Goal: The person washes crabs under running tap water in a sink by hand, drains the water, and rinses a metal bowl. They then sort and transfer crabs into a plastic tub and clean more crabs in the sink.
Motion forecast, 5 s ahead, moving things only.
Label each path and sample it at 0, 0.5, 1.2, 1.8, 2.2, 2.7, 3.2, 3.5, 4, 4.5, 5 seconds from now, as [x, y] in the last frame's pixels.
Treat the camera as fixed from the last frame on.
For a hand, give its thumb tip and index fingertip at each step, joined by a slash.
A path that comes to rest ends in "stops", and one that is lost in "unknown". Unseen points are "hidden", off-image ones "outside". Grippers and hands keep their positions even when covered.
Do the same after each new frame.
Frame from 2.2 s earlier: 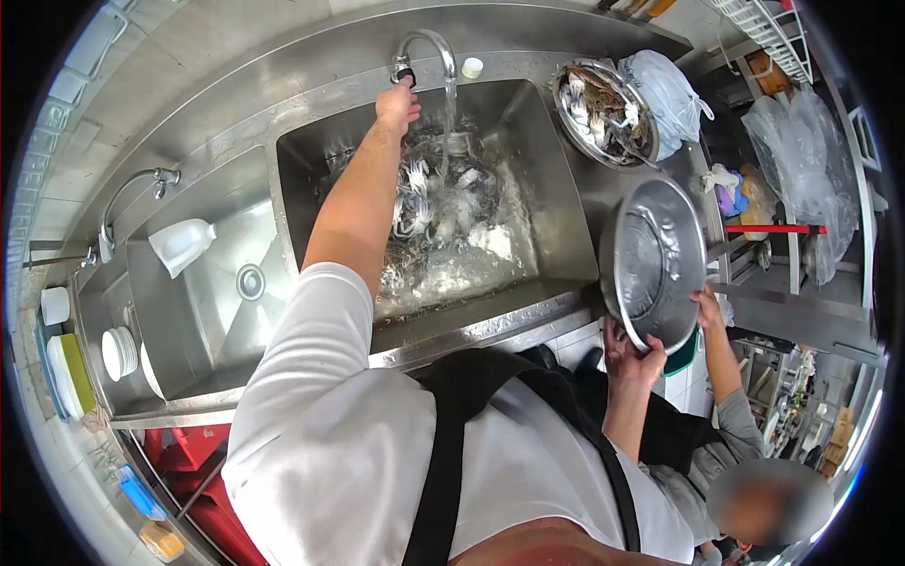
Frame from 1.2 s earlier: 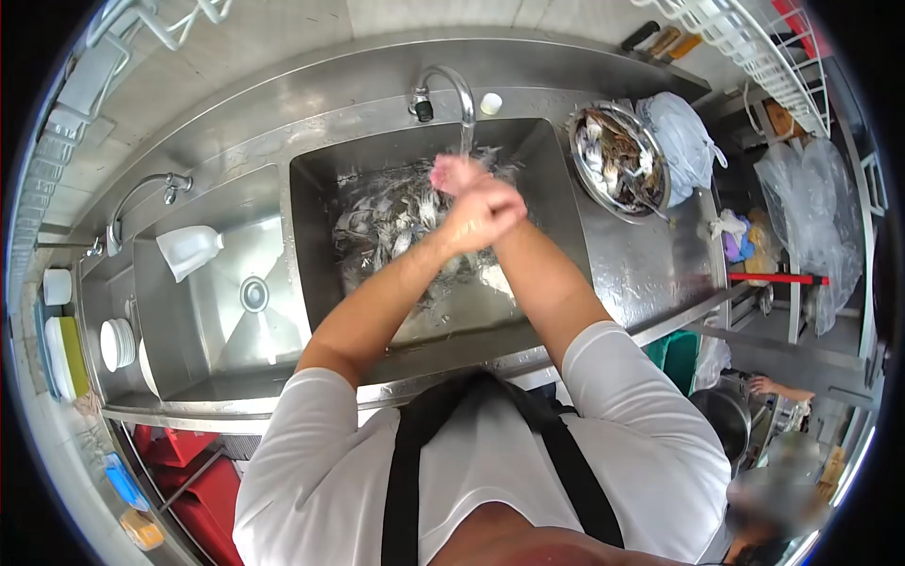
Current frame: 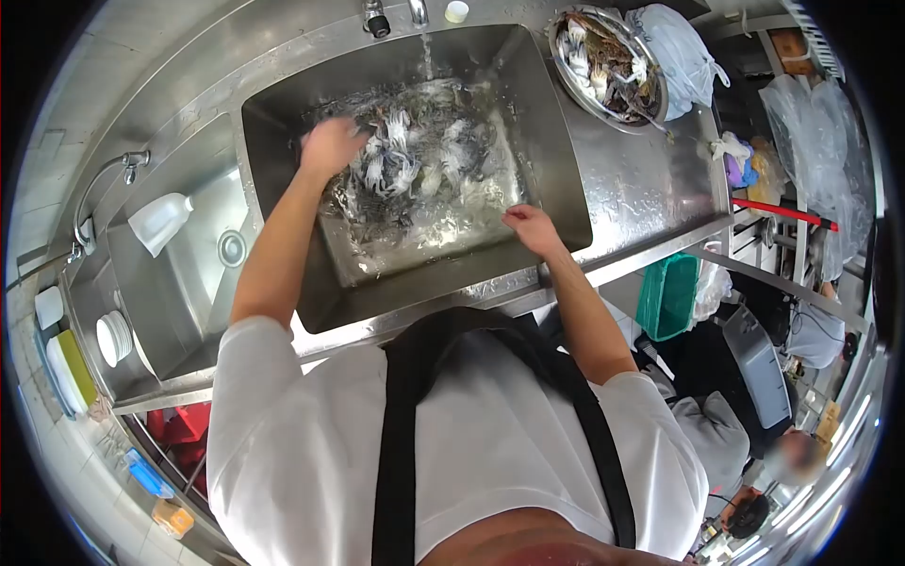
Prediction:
gray plastic tub: [756, 365] [756, 365] [756, 365] [709, 259] [694, 221] [695, 218] [703, 223] [711, 217] [715, 221] [708, 218] [696, 211]
perforated steel colander: [608, 67] [608, 67] [608, 67] [608, 67] [604, 68] [602, 75] [559, 75] [588, 42] [684, 117] [732, 168] [757, 154]
batch of whole crabs: [608, 64] [608, 64] [608, 64] [608, 64] [602, 65] [597, 72] [545, 67] [560, 29] [667, 118] [691, 206] [670, 200]
left hand: [365, 138]/[349, 129] [281, 228]/[258, 228] [281, 223]/[261, 228] [507, 186]/[502, 178] [578, 89]/[576, 82] [589, 108]/[589, 104] [520, 105]/[523, 103] [534, 78]/[542, 80] [700, 101]/[689, 88] [746, 158]/[758, 144] [775, 147]/[800, 128]
right hand: [504, 218]/[508, 215] [488, 195]/[494, 194] [586, 263]/[596, 254] [641, 274]/[655, 261] [717, 302]/[739, 301] [715, 295]/[720, 284] [716, 294]/[718, 287] [693, 282]/[696, 274] [683, 268]/[683, 264] stops

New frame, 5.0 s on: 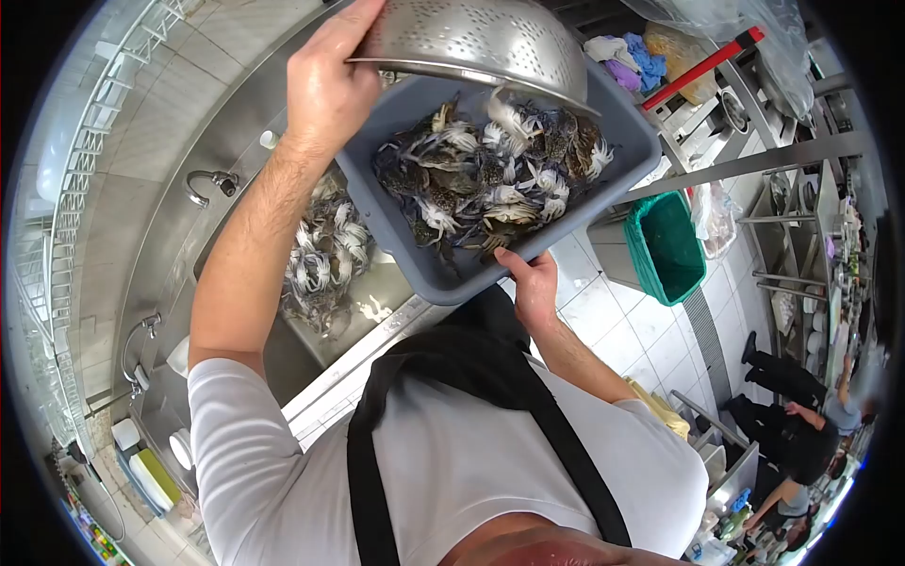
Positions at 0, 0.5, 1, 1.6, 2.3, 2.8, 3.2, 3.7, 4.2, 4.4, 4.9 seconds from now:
perforated steel colander: [474, 50] [334, 38] [356, 69] [366, 75] stops
white crab piece with legs: hidden hidden hidden hidden hidden [295, 295] [280, 281] [285, 287] [294, 298] [295, 296] [313, 288]
left hand: [382, 47]/outside [320, 83]/[323, 81] [336, 109]/[340, 109] [302, 267]/[303, 269] [342, 299]/[342, 297] [292, 303]/[283, 290] [276, 302]/[277, 296] [282, 305]/[286, 296] [280, 301]/[288, 295] [290, 300]/[294, 294] [300, 290]/[306, 288]
right hand: [502, 251]/[507, 243] [507, 249]/[511, 242] [542, 235]/[549, 229] [528, 226]/[538, 235] [381, 246]/[389, 243] [289, 281]/[291, 290] [284, 289]/[285, 279] [287, 297]/[288, 287] [293, 299]/[295, 292] [294, 295]/[296, 288] [305, 298]/[308, 293]

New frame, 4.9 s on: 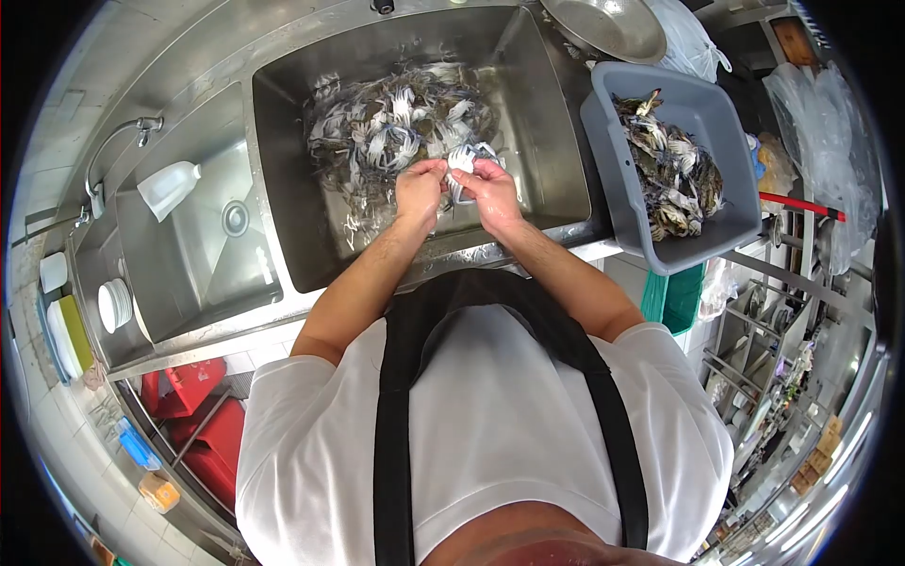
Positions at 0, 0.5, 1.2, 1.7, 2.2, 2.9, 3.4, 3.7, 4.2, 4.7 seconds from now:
white crab piece with legs: [465, 167] [507, 168] [563, 203] [564, 198] [560, 197] stops
left hand: [443, 160]/[446, 162] [411, 147]/[410, 147] [442, 135]/[441, 135] [483, 20]/[474, 1] [450, 211]/[449, 205] [426, 188]/[421, 171] [426, 181]/[415, 175] [430, 171]/[422, 170] [435, 168]/[431, 165] [432, 163]/[427, 162]
right hand: [455, 173]/[460, 168] [494, 169]/[498, 168] [556, 210]/[563, 204] [554, 205]/[564, 201] [553, 205]/[560, 200] stops

